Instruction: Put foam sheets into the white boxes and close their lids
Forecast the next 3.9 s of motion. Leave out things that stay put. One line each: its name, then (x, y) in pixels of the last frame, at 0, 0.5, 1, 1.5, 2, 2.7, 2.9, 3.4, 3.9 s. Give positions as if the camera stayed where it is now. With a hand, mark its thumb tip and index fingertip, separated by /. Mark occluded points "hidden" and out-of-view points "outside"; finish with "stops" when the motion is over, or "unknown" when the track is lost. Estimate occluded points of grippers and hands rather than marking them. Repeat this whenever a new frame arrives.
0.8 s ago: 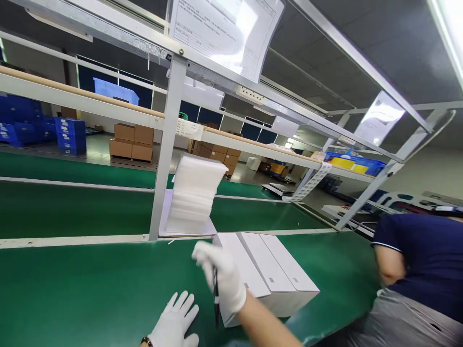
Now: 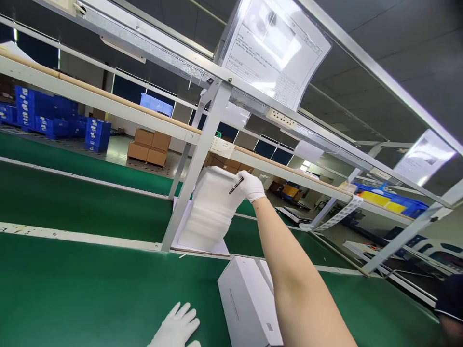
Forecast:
black pen: (237, 185) (195, 334) (225, 330) (229, 317) (203, 308) stops
white foam sheet: (221, 174) (190, 288) (209, 294) (220, 283) (193, 278) stops
left hand: (201, 346)/(203, 324) (196, 338)/(207, 321) (190, 335)/(191, 318) (184, 330)/(186, 313) (186, 330)/(184, 313) (191, 326)/(189, 313) (192, 328)/(189, 313) (192, 328)/(191, 314) (191, 331)/(192, 317)
right hand: (237, 181)/(236, 181) (195, 324)/(195, 295) (230, 318)/(225, 305) (234, 307)/(232, 297) (205, 301)/(205, 295) stops

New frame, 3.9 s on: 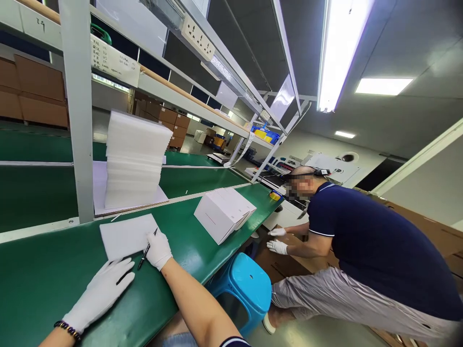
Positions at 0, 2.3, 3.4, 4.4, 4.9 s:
black pen: (147, 250) (132, 294) (92, 278) (156, 223) (145, 235)
white cardboard box: hidden (51, 342) (80, 301) (74, 298) (79, 303)
white foam sheet: (129, 236) (97, 277) (74, 291) (75, 285) hidden
left hand: (131, 274)/(134, 263) outside/(5, 346) (78, 280)/(71, 256) outside/(18, 244) (22, 293)/(38, 278)
right hand: (148, 247)/(146, 239) (119, 299)/(103, 294) (72, 295)/(87, 261) (149, 209)/(140, 224) (124, 249)/(135, 251)

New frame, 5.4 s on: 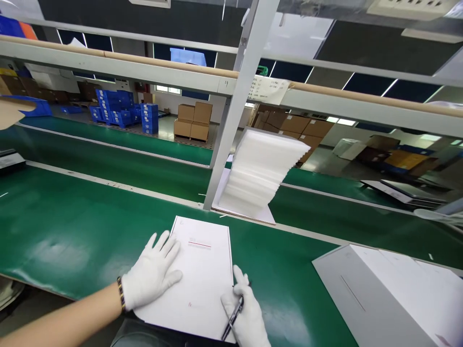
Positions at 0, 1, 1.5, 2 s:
black pen: (233, 318) (235, 218) (249, 246) (277, 304)
white cardboard box: (197, 278) (204, 214) (194, 255) (208, 265)
left hand: (178, 276)/(179, 246) (190, 193)/(189, 189) (166, 229)/(171, 223) (191, 235)/(207, 240)
right hand: (224, 296)/(229, 295) (230, 205)/(235, 210) (231, 248)/(232, 258) (263, 275)/(248, 262)

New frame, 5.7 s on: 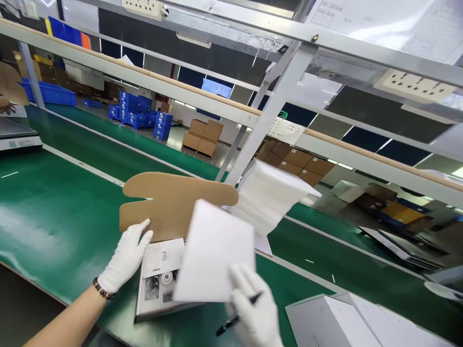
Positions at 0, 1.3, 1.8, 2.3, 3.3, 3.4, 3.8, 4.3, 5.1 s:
black pen: hidden (202, 259) (227, 273) (266, 295) (236, 341) (254, 287) (238, 245) (244, 309) (260, 259)
white cardboard box: (165, 275) (187, 277) (189, 280) (191, 298) (199, 278) (209, 256) (207, 235) (200, 292) (207, 290)
left hand: (152, 235)/(151, 225) (186, 254)/(188, 240) (167, 195)/(173, 196) (175, 256)/(180, 248) (171, 271)/(168, 244) (177, 238)/(176, 229) (184, 213)/(179, 201) (175, 256)/(174, 233) (172, 271)/(191, 263)

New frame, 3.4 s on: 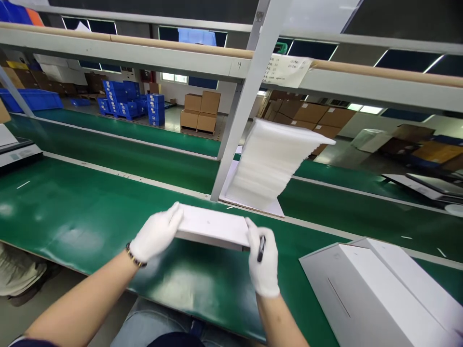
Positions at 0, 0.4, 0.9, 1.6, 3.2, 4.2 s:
black pen: (261, 249) (244, 213) (255, 269) (265, 222) outside (216, 222)
white cardboard box: (211, 227) (211, 205) (220, 255) (208, 233) (366, 281) (313, 251)
left hand: (180, 217)/(180, 209) (185, 193)/(179, 183) (182, 233)/(179, 213) (179, 246)/(199, 237) (307, 319)/(291, 265) (237, 265)/(237, 237)
right hand: (248, 231)/(252, 242) (239, 207)/(242, 210) (252, 255)/(247, 257) (243, 213)/(248, 229) outside (214, 217)/(214, 214)

